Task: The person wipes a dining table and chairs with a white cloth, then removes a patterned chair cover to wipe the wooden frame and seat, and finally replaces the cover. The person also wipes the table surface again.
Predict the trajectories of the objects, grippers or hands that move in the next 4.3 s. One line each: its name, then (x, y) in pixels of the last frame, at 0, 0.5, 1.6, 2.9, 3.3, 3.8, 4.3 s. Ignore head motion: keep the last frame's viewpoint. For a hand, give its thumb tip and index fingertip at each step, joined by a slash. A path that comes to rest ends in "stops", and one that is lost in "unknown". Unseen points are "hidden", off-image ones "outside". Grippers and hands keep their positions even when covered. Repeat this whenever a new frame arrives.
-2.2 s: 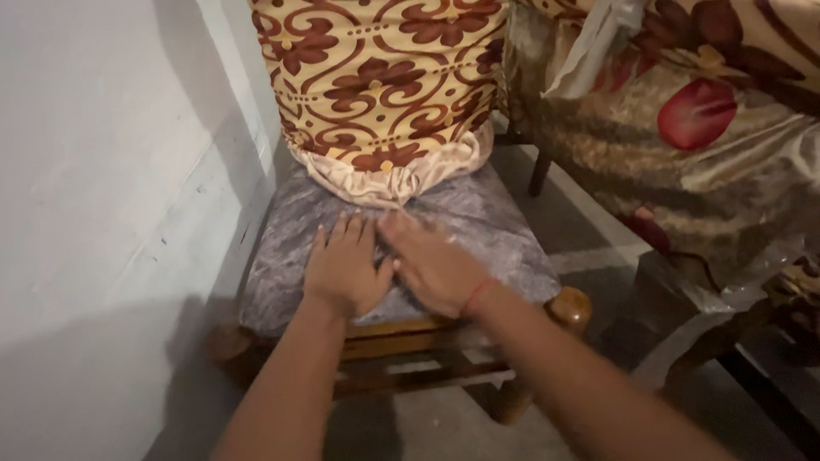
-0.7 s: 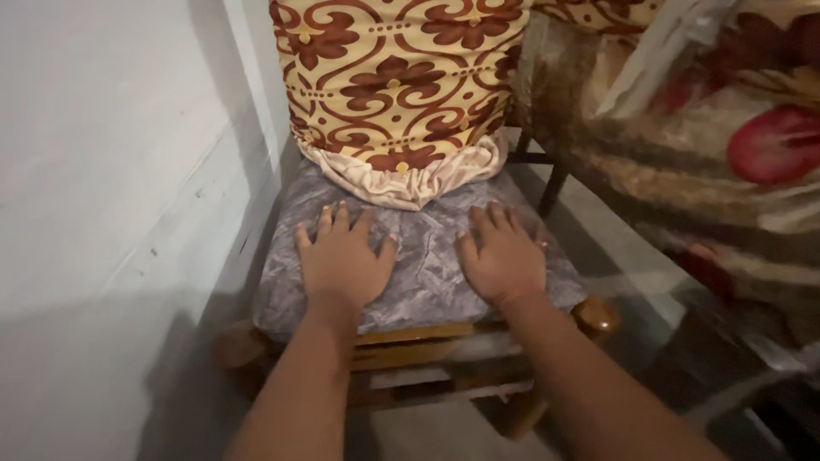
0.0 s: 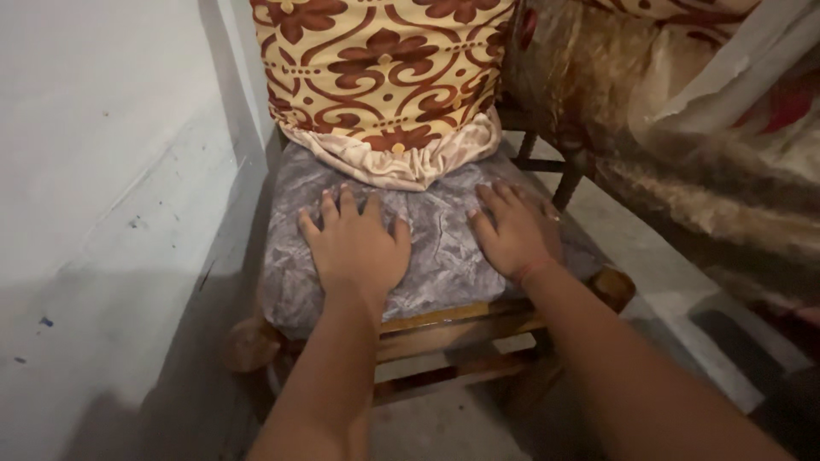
white cloth: (750, 58) (750, 58) (750, 58) outside outside outside outside
left hand: (397, 223)/(369, 194) (398, 218)/(372, 191) (476, 124)/(471, 125) outside outside outside outside
right hand: (474, 218)/(482, 190) (473, 211)/(481, 182) (510, 114)/(514, 129) outside outside outside outside

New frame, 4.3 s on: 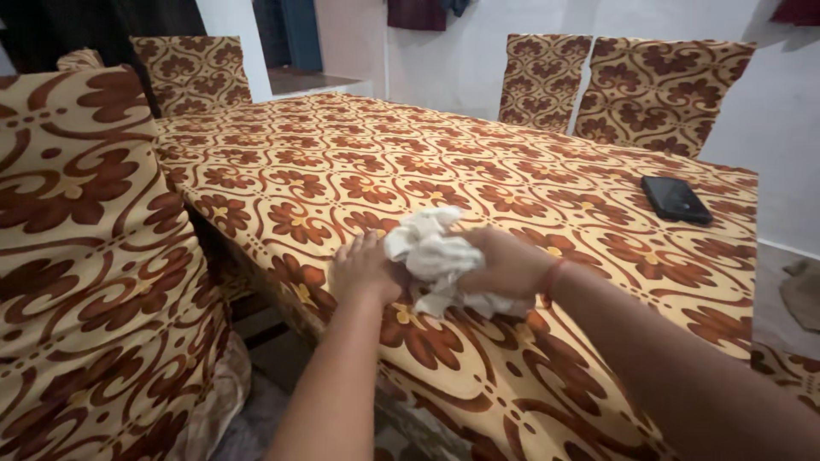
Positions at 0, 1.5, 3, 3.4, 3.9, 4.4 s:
white cloth: (442, 260) (436, 242) (396, 204) (340, 223) (536, 216) (508, 248)
left hand: (398, 265)/(386, 235) (386, 258)/(371, 230) (382, 237)/(349, 217) (410, 220)/(365, 196) (433, 239)/(400, 215) (463, 216)/(454, 203)
right hand: (470, 270)/(458, 242) (460, 259)/(459, 242) (399, 226)/(388, 210) (388, 257)/(384, 255) (543, 243)/(553, 214) (539, 261)/(539, 238)

